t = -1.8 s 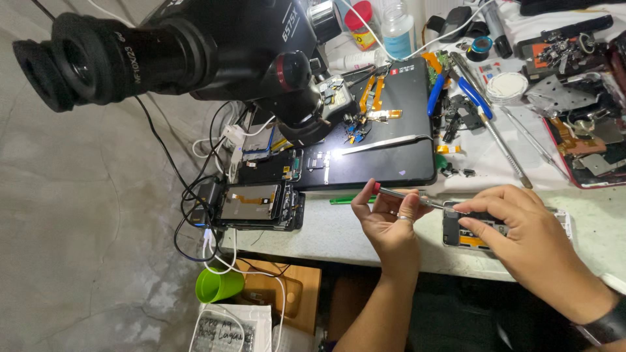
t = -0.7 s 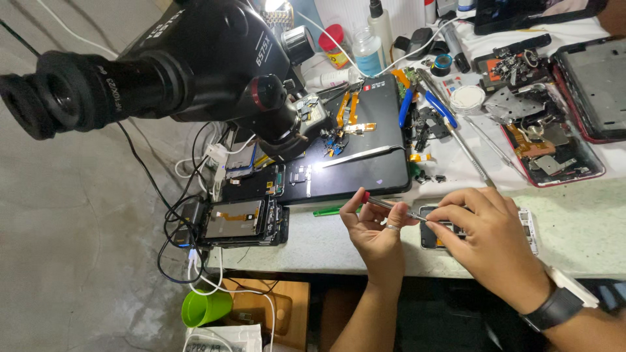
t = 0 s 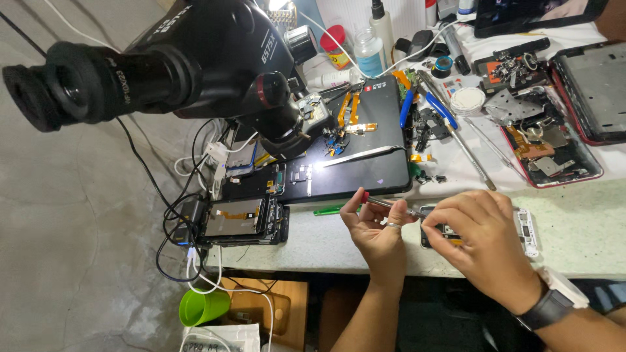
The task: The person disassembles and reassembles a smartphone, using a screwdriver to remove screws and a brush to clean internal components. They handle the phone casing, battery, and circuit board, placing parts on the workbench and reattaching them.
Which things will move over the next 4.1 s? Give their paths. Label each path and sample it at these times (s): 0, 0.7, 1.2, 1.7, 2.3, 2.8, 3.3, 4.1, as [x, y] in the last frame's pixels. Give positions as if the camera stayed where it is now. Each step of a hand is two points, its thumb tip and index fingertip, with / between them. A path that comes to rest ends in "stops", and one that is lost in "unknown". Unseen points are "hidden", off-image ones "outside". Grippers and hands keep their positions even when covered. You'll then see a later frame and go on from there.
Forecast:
red-capped precision screwdriver: [397, 208] [408, 226] [405, 227] [414, 231] [413, 232] [407, 227] [402, 228] [395, 223]
left hand: [402, 204]/[366, 189] [418, 232]/[371, 215] [418, 232]/[369, 226] [428, 236]/[377, 231] [429, 238]/[376, 234] [420, 235]/[363, 225] [417, 236]/[360, 227] [407, 230]/[358, 221]
right hand: [428, 231]/[433, 223] [453, 221]/[451, 217] [455, 225]/[449, 224] [459, 223]/[453, 224] [462, 218]/[458, 223] [460, 221]/[455, 223] [462, 221]/[452, 222] [458, 215]/[449, 203]

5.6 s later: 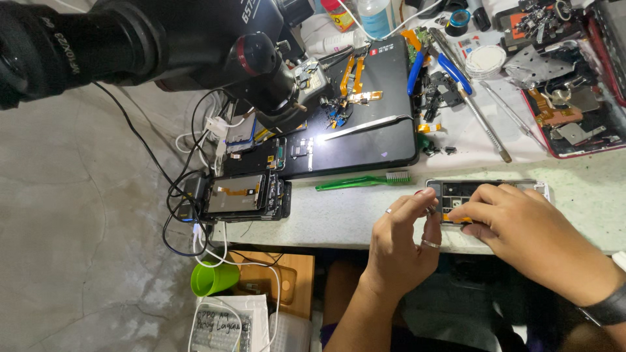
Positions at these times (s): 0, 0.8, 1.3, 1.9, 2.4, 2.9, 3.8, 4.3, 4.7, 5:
red-capped precision screwdriver: [432, 208] [441, 208] [435, 210] [439, 206] [448, 212] [438, 209] [441, 214] [435, 207] [431, 202] [430, 205]
left hand: [439, 215]/[426, 189] [438, 202]/[435, 188] [437, 204]/[436, 189] [435, 208]/[440, 186] [441, 211]/[450, 190] [441, 198]/[438, 182] [436, 212]/[436, 198] [440, 217]/[445, 197] [434, 208]/[430, 183] [438, 213]/[431, 196]
right hand: [462, 233]/[451, 217] [441, 224]/[448, 213] [441, 222]/[444, 210] [445, 223]/[446, 214] [443, 225]/[453, 215] [441, 223]/[451, 213] [439, 225]/[451, 219] [441, 224]/[451, 216] [455, 223]/[449, 207] [488, 228]/[490, 191]

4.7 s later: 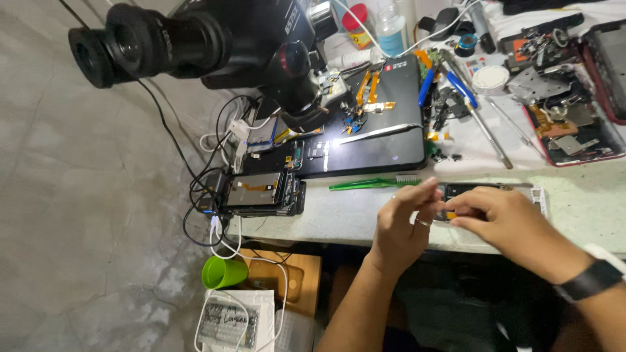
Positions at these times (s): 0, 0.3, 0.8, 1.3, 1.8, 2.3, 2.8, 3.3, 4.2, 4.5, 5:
red-capped precision screwdriver: [434, 197] [434, 199] [376, 183] [393, 196] [392, 200] [391, 200] [384, 188] [383, 153] [384, 147] stops
green toothbrush: [375, 184] [375, 184] [375, 184] [375, 184] [375, 184] [375, 184] [375, 184] [375, 184] [394, 192] [413, 191] [419, 220]
phone frame with orange flex cable: [489, 201] [489, 201] [485, 199] [480, 204] [495, 212] [495, 211] [494, 214] [499, 219] [487, 207] stops
left hand: [436, 202]/[434, 178] [440, 206]/[435, 189] [377, 185]/[349, 171] [387, 187]/[362, 170] [388, 190]/[364, 172] [389, 193]/[364, 179] [390, 189]/[385, 186] [378, 154]/[376, 149] [380, 202]/[393, 190] [401, 199]/[408, 197] [407, 225]/[418, 216]
right hand: [455, 221]/[449, 208] [484, 228]/[487, 195] [488, 224]/[504, 181] [490, 230]/[499, 182] [510, 241]/[518, 188] [501, 240]/[511, 188] [515, 246]/[517, 206] [534, 247]/[532, 210] [485, 243]/[471, 206] [486, 239]/[476, 212] [503, 247]/[505, 193]

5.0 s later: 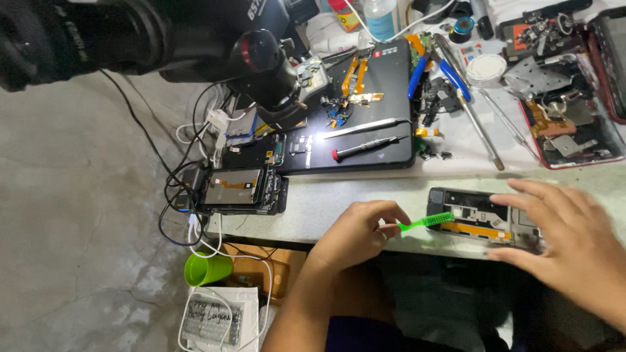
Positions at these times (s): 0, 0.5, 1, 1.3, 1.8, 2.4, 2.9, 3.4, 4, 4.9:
green toothbrush: [409, 226] [509, 263] [440, 238] [457, 240] [449, 244] [373, 229] [398, 202] [400, 197] [481, 227] [372, 193]
phone frame with orange flex cable: [485, 217] [489, 234] [474, 216] [477, 212] [468, 212] [465, 216] [462, 197] [446, 194] [453, 197] [465, 202]
left hand: [396, 230]/[408, 221] [492, 277]/[492, 271] [435, 248]/[435, 239] [445, 257]/[448, 247] [439, 261]/[441, 251] [370, 245]/[369, 228] [395, 218]/[399, 196] [401, 214]/[405, 192] [455, 247]/[464, 228] [401, 205]/[405, 205]
right hand: [500, 255]/[505, 197] [553, 257]/[538, 201] [531, 251]/[529, 218] [505, 268]/[507, 218] [508, 269]/[507, 220] [488, 278]/[498, 215] [490, 241]/[485, 203] [483, 235]/[474, 214] [489, 234]/[490, 221] [507, 242]/[514, 223]

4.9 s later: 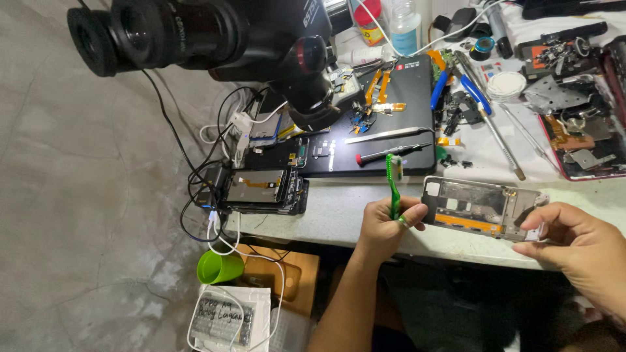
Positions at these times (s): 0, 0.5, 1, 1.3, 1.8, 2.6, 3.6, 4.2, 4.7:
green toothbrush: [395, 196] [396, 195] [385, 211] [412, 224] [396, 216] [395, 218] [399, 232] [394, 234] [396, 237]
phone frame with orange flex cable: [481, 208] [482, 209] [492, 206] [504, 211] [572, 128] outside outside outside outside
left hand: [424, 208]/[426, 209] [424, 207]/[426, 210] [429, 227]/[431, 219] [444, 241]/[448, 230] [442, 237]/[433, 223] [440, 227]/[430, 223] stops
right hand: [519, 249]/[526, 231] [523, 252]/[534, 236] [562, 214]/[546, 208] [537, 214]/[529, 203] [604, 164]/[605, 141] outside outside outside outside

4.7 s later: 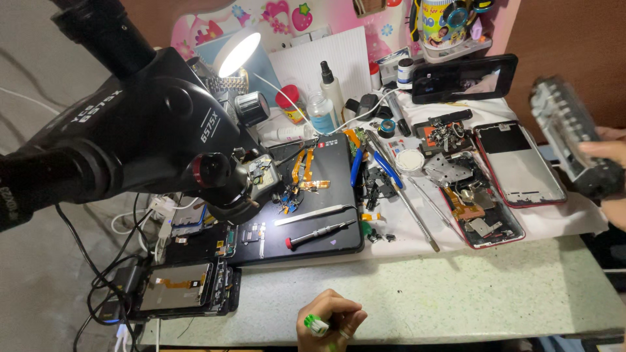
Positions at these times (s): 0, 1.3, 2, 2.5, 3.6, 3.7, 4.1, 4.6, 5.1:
green toothbrush: [321, 330] [455, 274] [378, 238] [360, 230] [431, 278] [432, 280] [438, 290] [430, 281] [449, 290]
phone frame with orange flex cable: [577, 135] hidden hidden hidden [448, 183] [450, 184] [440, 188] [528, 139] [517, 153]
stack of phone housings: [572, 138] [476, 154] [467, 176] [481, 170] [438, 185] [440, 186] [429, 190] [521, 142] [513, 159]
left hand: [366, 313]/[356, 311] [435, 272]/[441, 230] [424, 239]/[414, 217] [405, 226]/[394, 204] [444, 250]/[440, 231] [445, 253]/[442, 231] [450, 259]/[445, 238] [462, 261]/[441, 233] [462, 263]/[453, 245]
right hand: [569, 171]/[571, 146] [503, 187]/[462, 158] [487, 197]/[464, 174] [504, 189]/[465, 170] [449, 211]/[446, 183] [447, 210]/[443, 183] [445, 215]/[434, 189] [504, 185]/[546, 150] [494, 188]/[533, 157]

